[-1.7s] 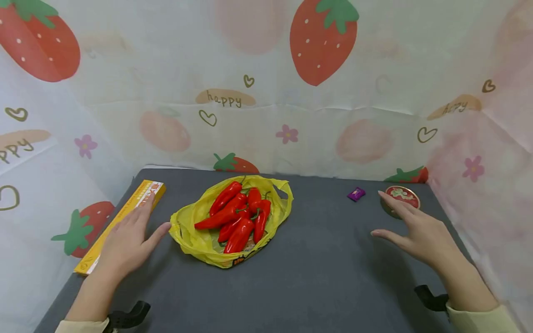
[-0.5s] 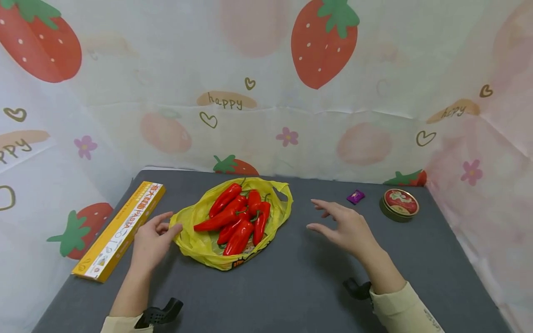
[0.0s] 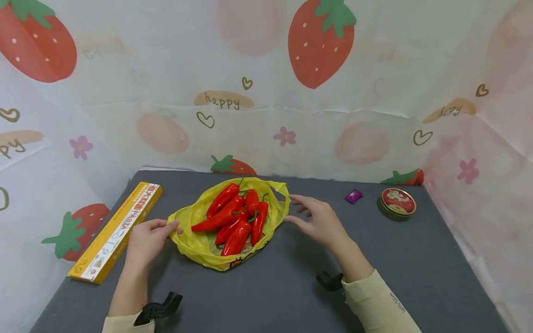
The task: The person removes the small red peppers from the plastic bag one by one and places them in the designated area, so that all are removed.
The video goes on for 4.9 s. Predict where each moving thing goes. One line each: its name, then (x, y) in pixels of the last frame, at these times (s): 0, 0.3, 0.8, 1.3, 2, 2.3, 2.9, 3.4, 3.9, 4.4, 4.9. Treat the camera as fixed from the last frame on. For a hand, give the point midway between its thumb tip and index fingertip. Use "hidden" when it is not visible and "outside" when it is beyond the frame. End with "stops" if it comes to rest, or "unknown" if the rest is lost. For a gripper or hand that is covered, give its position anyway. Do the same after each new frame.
small red pepper: (252, 202) (252, 202) (252, 202) (252, 204) (279, 197) (310, 208) (366, 226) (389, 245) (398, 255) (392, 255) (392, 255)
right hand: (283, 206) (265, 205) (252, 202) (249, 204) (277, 186) (307, 189) (360, 203) (376, 220) (382, 229) (384, 214) (355, 200)

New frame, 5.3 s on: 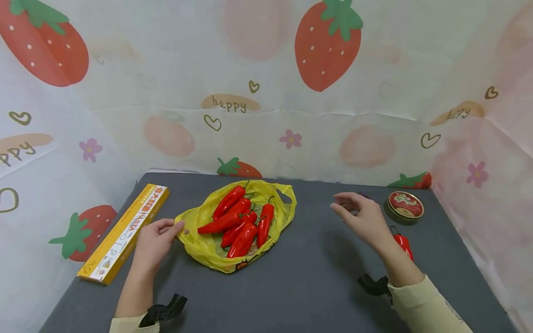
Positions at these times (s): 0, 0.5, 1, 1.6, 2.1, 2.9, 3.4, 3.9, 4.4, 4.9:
small red pepper: (243, 240) (243, 240) (243, 240) (243, 240) (246, 237) (243, 242) (243, 241) (265, 224) (319, 226) (359, 237)
right hand: (325, 200) (286, 200) (263, 209) (260, 213) (260, 200) (246, 232) (251, 226) (271, 206) (312, 198) (349, 209)

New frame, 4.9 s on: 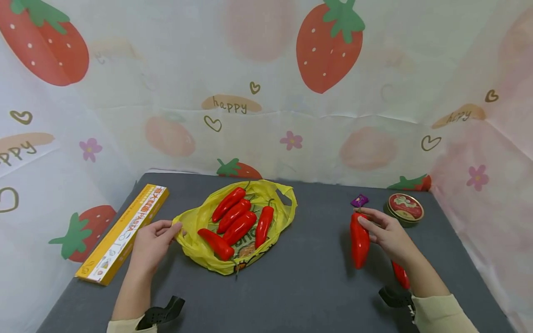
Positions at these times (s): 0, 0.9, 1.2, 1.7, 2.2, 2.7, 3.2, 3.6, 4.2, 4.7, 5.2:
small red pepper: (359, 240) (385, 256) (389, 259) (392, 262) (402, 265) stops
small red pepper: (217, 244) (217, 244) (217, 244) (217, 244) (217, 244) (217, 244) (217, 244) (217, 244) (222, 243) (235, 228) (265, 230)
right hand: (349, 210) (365, 226) (366, 232) (369, 231) (345, 218) (297, 207) (244, 222) (228, 237) (225, 238) (243, 216) (269, 220)

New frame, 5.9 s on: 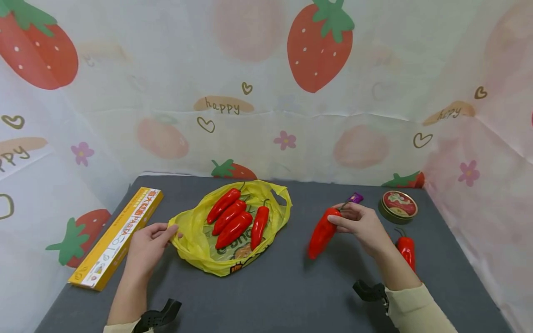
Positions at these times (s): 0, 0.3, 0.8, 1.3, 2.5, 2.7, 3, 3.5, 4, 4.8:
small red pepper: (323, 233) (342, 240) (361, 254) (364, 256) (374, 261) stops
right hand: (324, 209) (337, 212) (348, 224) (350, 228) (346, 219) (335, 213) (312, 207) (275, 205) (258, 206) (251, 207)

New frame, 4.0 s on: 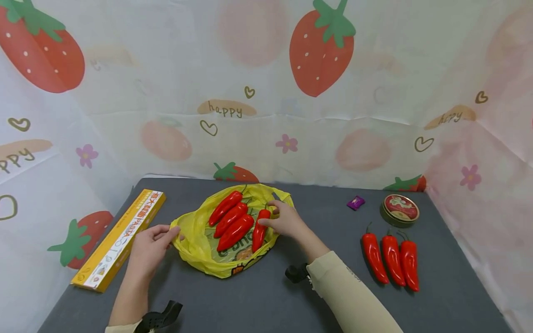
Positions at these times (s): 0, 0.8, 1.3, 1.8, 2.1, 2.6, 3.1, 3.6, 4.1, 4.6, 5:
small red pepper: (260, 230) (257, 232) (267, 229) (299, 235) (320, 244) (354, 255) (359, 257) (362, 260) (357, 253) stops
right hand: (259, 208) (253, 209) (262, 206) (293, 211) (313, 220) (343, 230) (345, 233) (348, 235) (327, 218) (279, 202) (253, 206)

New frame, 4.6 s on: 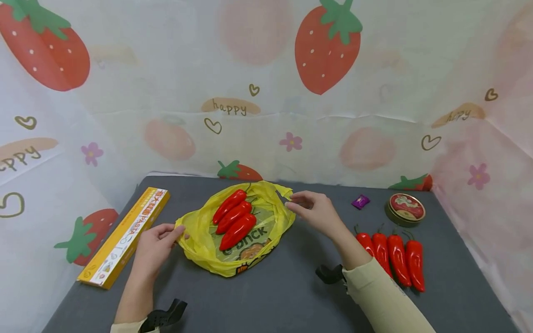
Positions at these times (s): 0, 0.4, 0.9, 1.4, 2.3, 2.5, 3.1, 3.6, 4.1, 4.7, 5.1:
small red pepper: (238, 231) (238, 231) (236, 232) (232, 236) (278, 229) (294, 229) (339, 247) (350, 256) (353, 261) (353, 255) (353, 255)
right hand: (283, 200) (257, 205) (246, 217) (242, 216) (272, 204) (286, 204) (326, 219) (337, 227) (338, 227) (306, 211) (269, 196)

